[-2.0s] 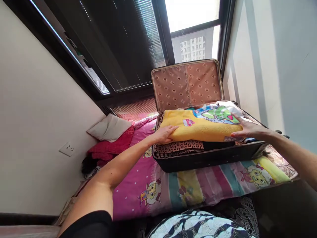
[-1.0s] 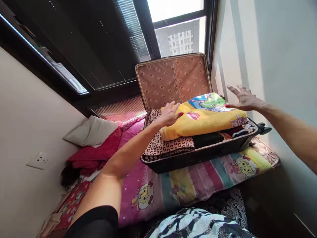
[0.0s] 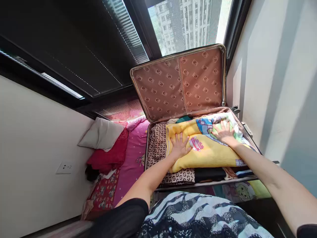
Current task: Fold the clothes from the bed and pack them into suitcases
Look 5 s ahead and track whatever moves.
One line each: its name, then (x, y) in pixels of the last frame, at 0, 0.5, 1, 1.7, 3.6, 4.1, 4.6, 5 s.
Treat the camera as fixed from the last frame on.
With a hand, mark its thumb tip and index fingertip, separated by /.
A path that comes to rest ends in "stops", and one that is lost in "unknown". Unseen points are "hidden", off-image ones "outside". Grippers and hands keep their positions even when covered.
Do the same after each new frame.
yellow cartoon blanket: (208, 143) (209, 140) (209, 139) (207, 134) stops
left hand: (192, 147)/(189, 136) (191, 146)/(188, 136) (188, 143)/(187, 137) (202, 169)/(205, 167) unknown
right hand: (213, 131)/(214, 125) (223, 183)/(222, 186) (212, 188)/(210, 184) (223, 195)/(215, 181) unknown

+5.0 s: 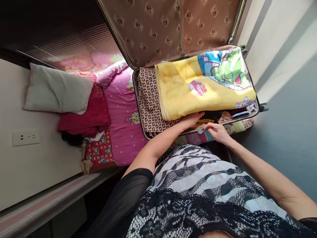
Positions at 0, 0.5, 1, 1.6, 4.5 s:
yellow cartoon blanket: (205, 83) (205, 83) (205, 83) (205, 91) (209, 86)
left hand: (198, 122)/(203, 116) (197, 123)/(200, 124) (188, 130)/(192, 129) (188, 122)/(197, 110) unknown
right hand: (206, 129)/(203, 131) (202, 127)/(198, 125) (201, 132)/(197, 130) (198, 127)/(201, 132) (195, 131)/(194, 128)

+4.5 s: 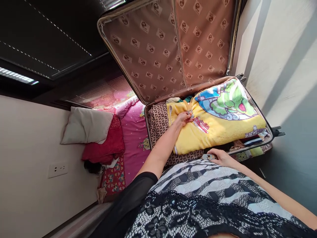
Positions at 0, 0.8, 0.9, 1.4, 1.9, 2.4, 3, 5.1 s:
black suitcase with brown lining: (196, 96) (196, 96) (196, 96) (196, 96) (196, 96) (196, 96) (196, 96) (200, 104)
right hand: (207, 161)/(205, 156) (212, 157)/(212, 159) (218, 152)/(216, 153) (195, 113)/(199, 117) (194, 119)/(198, 120) (194, 121)/(194, 123) (194, 124)/(193, 122) (215, 104)/(215, 96)

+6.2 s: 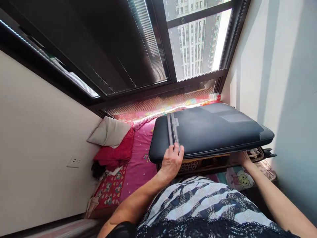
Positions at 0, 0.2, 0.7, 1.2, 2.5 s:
black suitcase with brown lining: (208, 136) (208, 141) (204, 143) (203, 141) (183, 144)
left hand: (178, 152)/(181, 146) (182, 168)/(185, 163) (182, 179)/(185, 171) (164, 153)/(161, 151) unknown
right hand: (230, 152)/(228, 151) (239, 173)/(237, 170) (257, 157)/(257, 151) (255, 138)/(255, 142) (256, 144)/(256, 141)

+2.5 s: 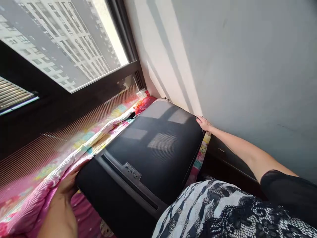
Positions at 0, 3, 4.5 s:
black suitcase with brown lining: (146, 165) (165, 160) (174, 152)
right hand: (198, 120)/(195, 117) (197, 116)/(196, 117) (189, 170)/(185, 170)

